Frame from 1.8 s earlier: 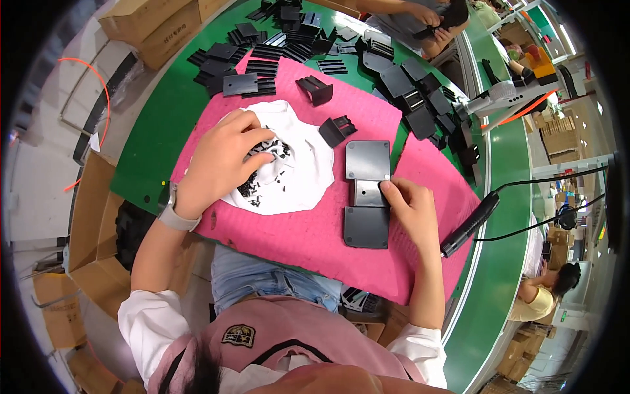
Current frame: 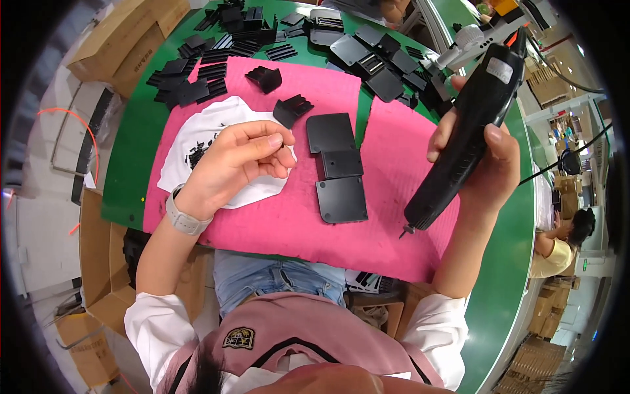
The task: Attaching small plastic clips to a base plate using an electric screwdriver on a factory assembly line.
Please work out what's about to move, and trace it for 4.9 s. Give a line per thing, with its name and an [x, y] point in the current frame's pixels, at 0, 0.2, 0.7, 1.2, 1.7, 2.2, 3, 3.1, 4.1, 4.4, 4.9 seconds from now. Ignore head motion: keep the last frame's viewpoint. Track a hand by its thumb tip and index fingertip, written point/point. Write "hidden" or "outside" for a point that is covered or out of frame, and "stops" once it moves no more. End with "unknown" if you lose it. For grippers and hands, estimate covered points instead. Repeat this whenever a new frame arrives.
black hinged base plate: [338, 167] [338, 167] [338, 167] [338, 167] [338, 167] [342, 169] [338, 180] [338, 186] [339, 174] [339, 166] [338, 167]
black electric screwdriver: [469, 133] [459, 97] [440, 109] [431, 122] [443, 103] [454, 96] [433, 103] [432, 110] [451, 134] [471, 113] [461, 103]
left hand: [275, 138]/[290, 140] [277, 140]/[291, 143] [298, 151]/[308, 148] [290, 149]/[299, 143] [303, 173]/[303, 146] [323, 160]/[314, 154] [323, 160]/[313, 155] [324, 161]/[316, 154] [304, 146]/[311, 145] [333, 177]/[321, 143] [323, 184]/[318, 151]
right hand: [493, 123]/[451, 79] [514, 91]/[423, 27] [542, 150]/[456, 48] [521, 148]/[459, 69] [505, 109]/[439, 52] [401, 107]/[377, 70] [346, 146]/[351, 107] [344, 151]/[352, 109] [520, 151]/[474, 91] [490, 108]/[440, 73] [424, 105]/[404, 90]

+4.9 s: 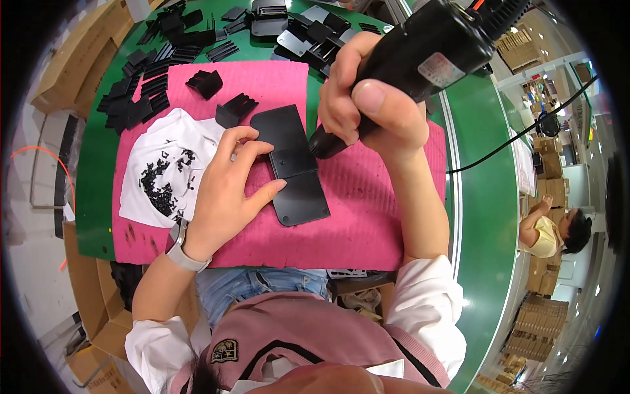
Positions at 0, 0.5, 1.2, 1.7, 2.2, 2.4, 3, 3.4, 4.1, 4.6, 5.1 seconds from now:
black hinged base plate: [291, 164] [292, 164] [287, 175] [290, 174] [63, 260] hidden hidden hidden hidden hidden hidden
black electric screwdriver: [404, 77] [400, 74] [416, 160] [448, 160] stops
black hinged base plate: hidden hidden [332, 54] [332, 54] [323, 49] [322, 47] [159, 145] [169, 130] [189, 150] [206, 155] [288, 176]
small black plastic clip: hidden hidden hidden hidden hidden hidden hidden hidden [236, 50] [214, 151] [290, 169]
left hand: [278, 184]/[267, 151] [277, 182]/[266, 151] [266, 195]/[294, 160] [280, 145]/[268, 139] [61, 266]/[56, 258] [96, 298]/[101, 291] [132, 151]/[162, 125] [139, 118]/[154, 102] [169, 133]/[182, 115] [185, 138]/[197, 119] [164, 179]/[157, 163]
right hand: [361, 86]/[340, 72] [340, 102]/[332, 87] [400, 159]/[411, 129] [330, 215]/[308, 183] [340, 51]/[345, 26] [351, 49]/[349, 39] [224, 178]/[201, 159] [241, 47]/[224, 35] [247, 65]/[249, 53] [232, 168]/[228, 156] [309, 187]/[308, 168]

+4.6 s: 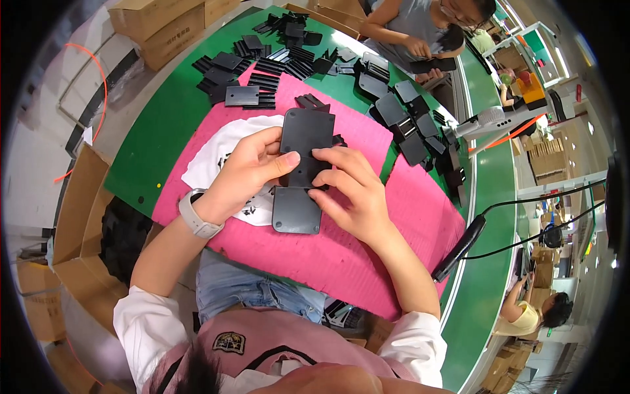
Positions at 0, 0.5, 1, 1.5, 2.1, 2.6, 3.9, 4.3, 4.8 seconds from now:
black electric screwdriver: [460, 247] [460, 247] [460, 247] [456, 241] [509, 239] [487, 249] [462, 221] [456, 207] [460, 217]
black hinged base plate: [303, 172] [353, 218] [347, 220] [347, 220] [347, 220] [347, 220] [345, 224] stops
small black plastic clip: [307, 171] [355, 213] [351, 219] [351, 219] [351, 219] [351, 219] hidden hidden hidden
left hand: [299, 151]/[305, 137] [245, 170]/[247, 153] [250, 158]/[240, 151] [281, 164]/[280, 160] [356, 187]/[357, 189] [353, 197]/[355, 193] [338, 220]/[324, 220] stops
right hand: [317, 193]/[325, 183] [364, 233]/[372, 218] [424, 227]/[430, 215] [454, 226]/[466, 228] [548, 240]/[543, 176] [531, 287]/[529, 218] [444, 226]/[432, 177] [406, 224]/[406, 185] [433, 224]/[419, 174]

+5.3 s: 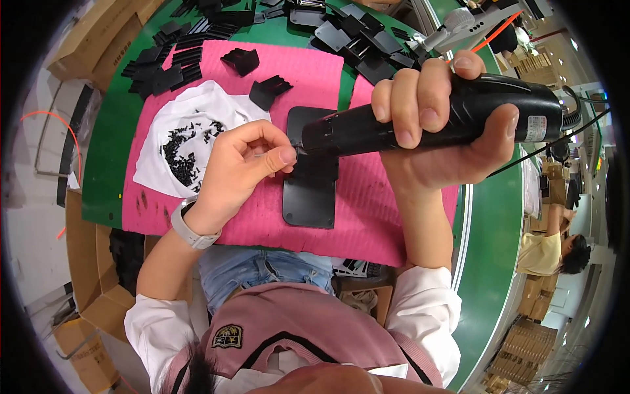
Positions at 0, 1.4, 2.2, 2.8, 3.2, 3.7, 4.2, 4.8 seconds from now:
black electric screwdriver: [431, 118] [454, 127] [445, 126] [476, 145] [453, 146] [461, 171] stops
black hinged base plate: [310, 169] [314, 166] [311, 168] [314, 175] [346, 178] [241, 143] hidden hidden
black hinged base plate: [358, 51] [358, 51] [358, 51] [358, 51] [358, 51] [358, 51] [355, 51] [142, 102]
left hand: [293, 151]/[288, 152] [305, 183]/[304, 146] [304, 181]/[303, 148] [307, 185]/[350, 145] [319, 198]/[335, 166] [206, 99]/[201, 100] [83, 250]/[94, 248] [122, 113]/[135, 89]
right hand: [523, 131]/[473, 58] [445, 133]/[411, 88] [415, 138]/[396, 101] [461, 163]/[434, 106] [436, 155]/[457, 132] [370, 159]/[314, 145] [372, 45]/[374, 28] [182, 134]/[151, 106]

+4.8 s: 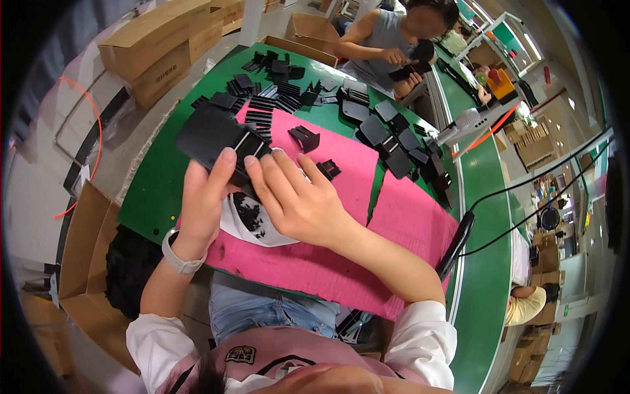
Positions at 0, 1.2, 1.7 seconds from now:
black hinged base plate: [241, 150] [230, 175] [304, 200]
small black plastic clip: hidden [239, 169] [307, 188]
left hand: [220, 150]/[229, 133] [214, 150]/[230, 145] [244, 177]/[247, 168]
right hand: [271, 189]/[256, 158] [254, 185]/[249, 166] [318, 210]/[319, 188]

